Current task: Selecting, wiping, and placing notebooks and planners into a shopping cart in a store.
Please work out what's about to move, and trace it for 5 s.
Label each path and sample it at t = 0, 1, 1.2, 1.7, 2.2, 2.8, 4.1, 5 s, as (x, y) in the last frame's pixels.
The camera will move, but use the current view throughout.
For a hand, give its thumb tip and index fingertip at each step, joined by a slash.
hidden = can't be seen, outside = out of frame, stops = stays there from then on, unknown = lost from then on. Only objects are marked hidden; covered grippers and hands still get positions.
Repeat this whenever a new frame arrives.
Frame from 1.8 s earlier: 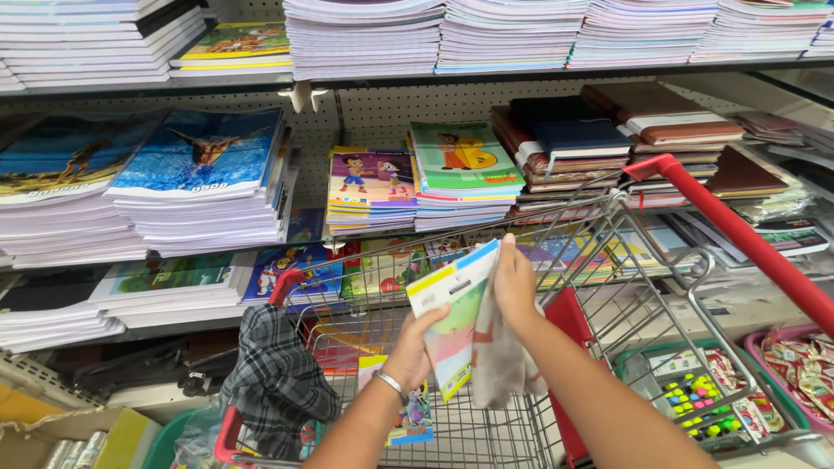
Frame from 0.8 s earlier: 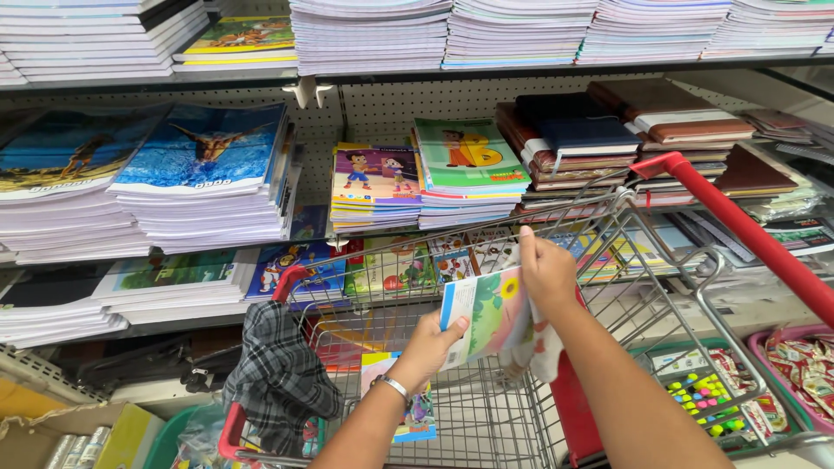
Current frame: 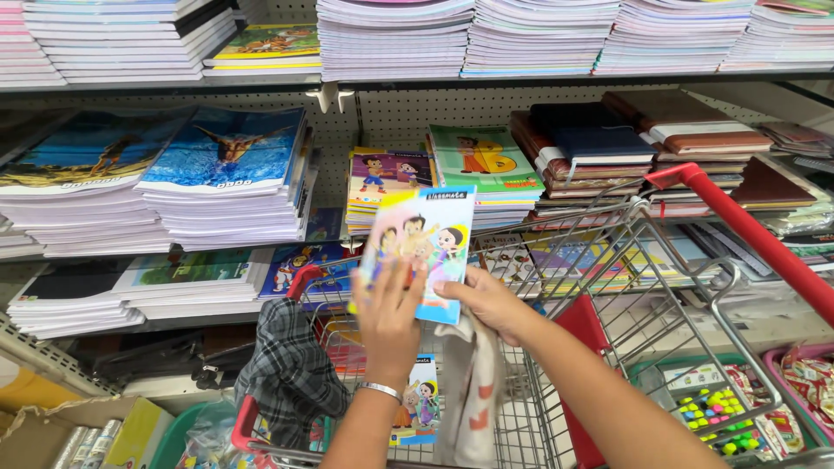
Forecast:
cartoon Classmate notebook: (417, 253) (395, 198) (390, 192) (389, 187) (375, 184) stops
cartoon Classmate notebook: (412, 399) (412, 399) (412, 399) (412, 399) (412, 399) (408, 417) (429, 348) (434, 318)
off-white wiping cloth: (469, 388) (429, 314) (436, 319) (451, 344) (463, 394) (473, 430) (480, 367) (490, 361)
left hand: (405, 298)/(417, 265) (364, 240)/(346, 217) (364, 231)/(351, 216) (362, 221)/(352, 214) (414, 348)/(415, 338) (405, 431)/(376, 424) (424, 344)/(438, 345) (392, 283)/(443, 272)
right hand: (439, 283)/(427, 280) (428, 233)/(424, 235) (425, 240)/(447, 219) (415, 273)/(420, 221) (423, 373)/(438, 374) outside/(444, 423) (442, 331)/(442, 335) (444, 289)/(438, 265)

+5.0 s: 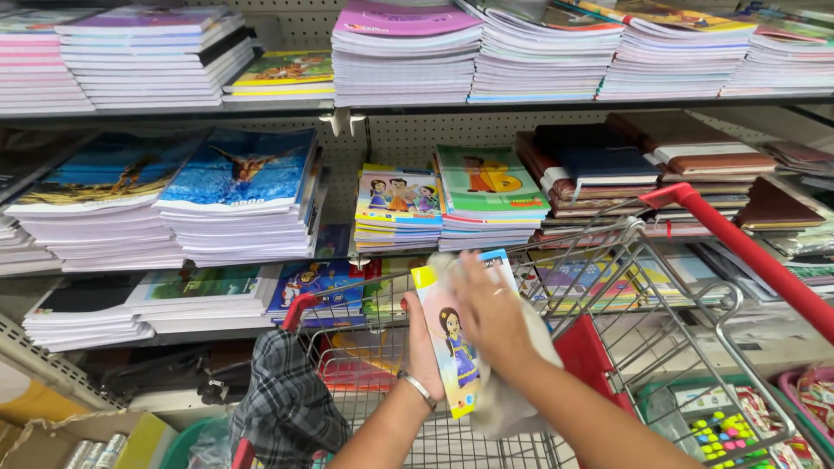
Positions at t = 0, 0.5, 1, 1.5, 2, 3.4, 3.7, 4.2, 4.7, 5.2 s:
cartoon Classmate notebook: (459, 334) (451, 303) (458, 325) (412, 316) (436, 323) (462, 364) (462, 374) (491, 384) (488, 389) (477, 374)
off-white wiping cloth: (511, 378) (485, 356) (504, 385) (467, 383) (472, 367) (493, 414) (500, 411) (541, 392) (519, 393) (514, 389)
left hand: (407, 295)/(460, 283) (382, 290)/(437, 283) (417, 292)/(447, 293) (427, 301)/(457, 295) (420, 309)/(454, 299) (467, 333)/(495, 335) (435, 312)/(496, 326) (480, 385)/(515, 338) (506, 366)/(513, 363) (497, 344)/(499, 358)
right hand: (461, 301)/(455, 276) (424, 339)/(409, 304) (494, 272)/(494, 267) (448, 344)/(428, 329) (417, 371)/(404, 345) (448, 312)/(440, 301) (468, 293)/(478, 307) (488, 283)/(500, 297) (456, 304)/(474, 316) (496, 277)/(504, 300)

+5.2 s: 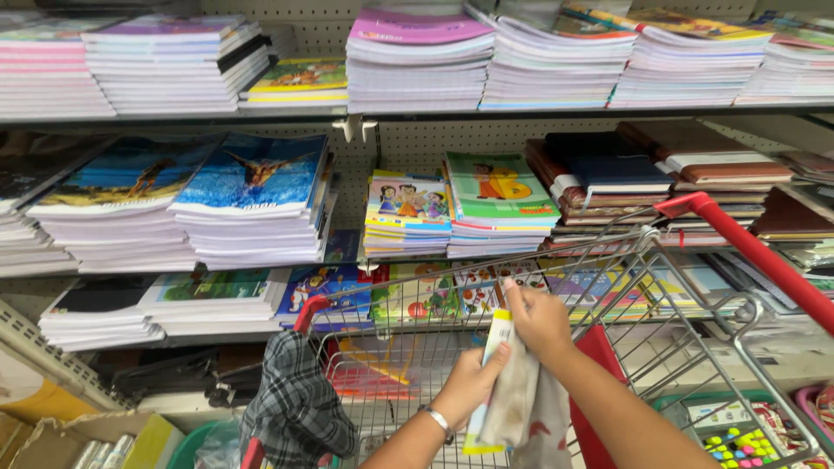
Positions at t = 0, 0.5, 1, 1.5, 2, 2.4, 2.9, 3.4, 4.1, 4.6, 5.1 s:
cartoon Classmate notebook: (493, 380) (503, 391) (507, 416) (496, 368) (496, 358) (499, 353) (501, 320) (428, 247) (407, 223) (407, 207) (406, 203)
off-white wiping cloth: (528, 397) (549, 402) (553, 360) (542, 396) (550, 384) (555, 387) (538, 361) (492, 384) (476, 336) (473, 321) (488, 413)
left hand: (510, 351)/(512, 366) (497, 347)/(515, 362) (514, 383)/(522, 374) (515, 365)/(507, 380) (488, 337)/(498, 356) (490, 340)/(497, 343) (480, 344)/(481, 339) (399, 297)/(411, 255) (403, 264)/(387, 232) (412, 251)/(398, 203) (448, 415)/(436, 387)
right hand: (509, 284)/(517, 308) (509, 290)/(519, 308) (470, 335)/(487, 342) (497, 294)/(500, 308) (519, 283)/(520, 294) (542, 276)/(545, 302) (568, 256)/(566, 278) (467, 313)/(470, 259) (430, 265)/(437, 247) (432, 258)/(444, 227) (445, 365)/(454, 345)

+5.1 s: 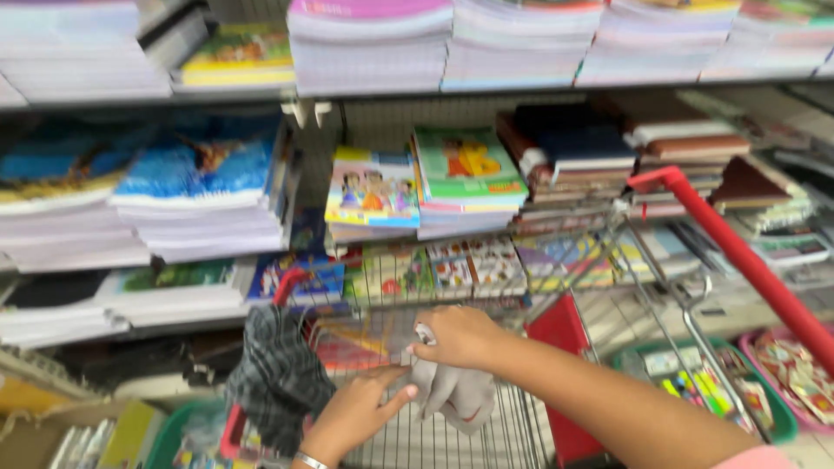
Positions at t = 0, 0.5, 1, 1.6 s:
off-white wiping cloth: (452, 388) (452, 440) (477, 438) (538, 438)
wire shopping cart with red handle: (489, 365) (474, 375) (500, 362) (562, 359)
left hand: (415, 392)/(406, 365) outside/(394, 467) outside outside
right hand: (413, 348)/(422, 327) outside outside outside

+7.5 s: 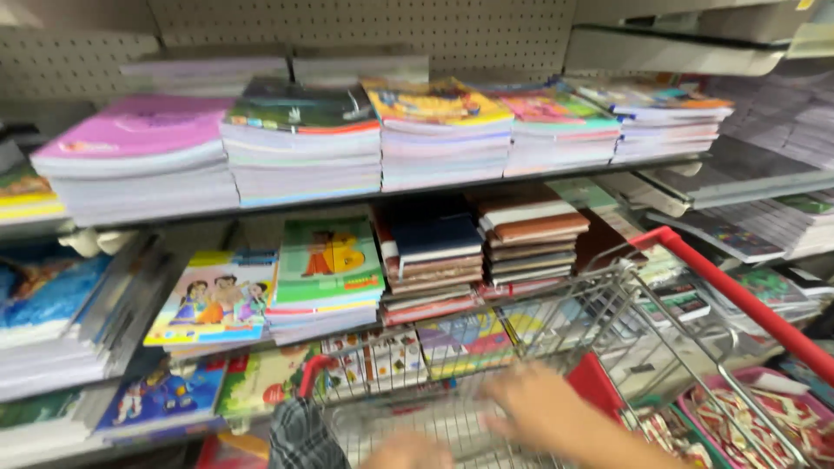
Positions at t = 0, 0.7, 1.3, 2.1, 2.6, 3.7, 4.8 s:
navy blue planner: (430, 228) (430, 228) (430, 242) (430, 449) outside outside outside
left hand: (432, 468)/(427, 448) (416, 274)/(410, 242) (413, 266)/(402, 269) outside/(393, 459) outside outside (394, 314)/(382, 313)
right hand: (486, 423)/(484, 394) (451, 265)/(439, 237) (477, 255)/(488, 240) outside/(463, 451) outside (356, 411)/(349, 404) (451, 317)/(440, 292)

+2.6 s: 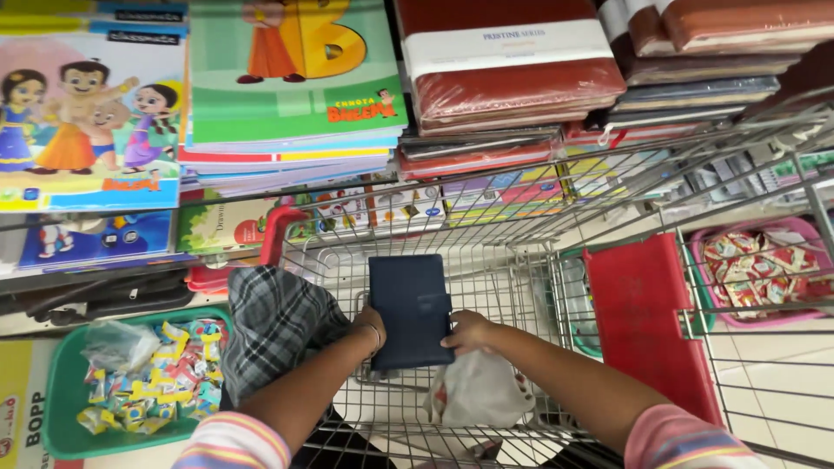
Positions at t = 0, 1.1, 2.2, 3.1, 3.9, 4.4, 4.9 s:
off-white wiping cloth: (480, 390) (330, 387) (218, 414) stops
navy blue planner: (409, 311) (411, 348) (411, 348) (411, 348) hidden hidden hidden
maroon planner with white band: (506, 50) (506, 50) (506, 50) (492, 43) (428, 346) (414, 360) (414, 360)
left hand: (375, 324)/(367, 315) (307, 403)/(285, 374) (413, 113)/(382, 103) (409, 126)/(420, 121) (395, 352)/(388, 349) (389, 348)/(390, 338) (443, 126)/(453, 63)
right hand: (444, 345)/(448, 322) (333, 277)/(323, 260) (575, 143)/(582, 62) (659, 103)/(708, 30) (473, 352)/(467, 323) (465, 322)/(458, 315) (563, 128)/(558, 54)

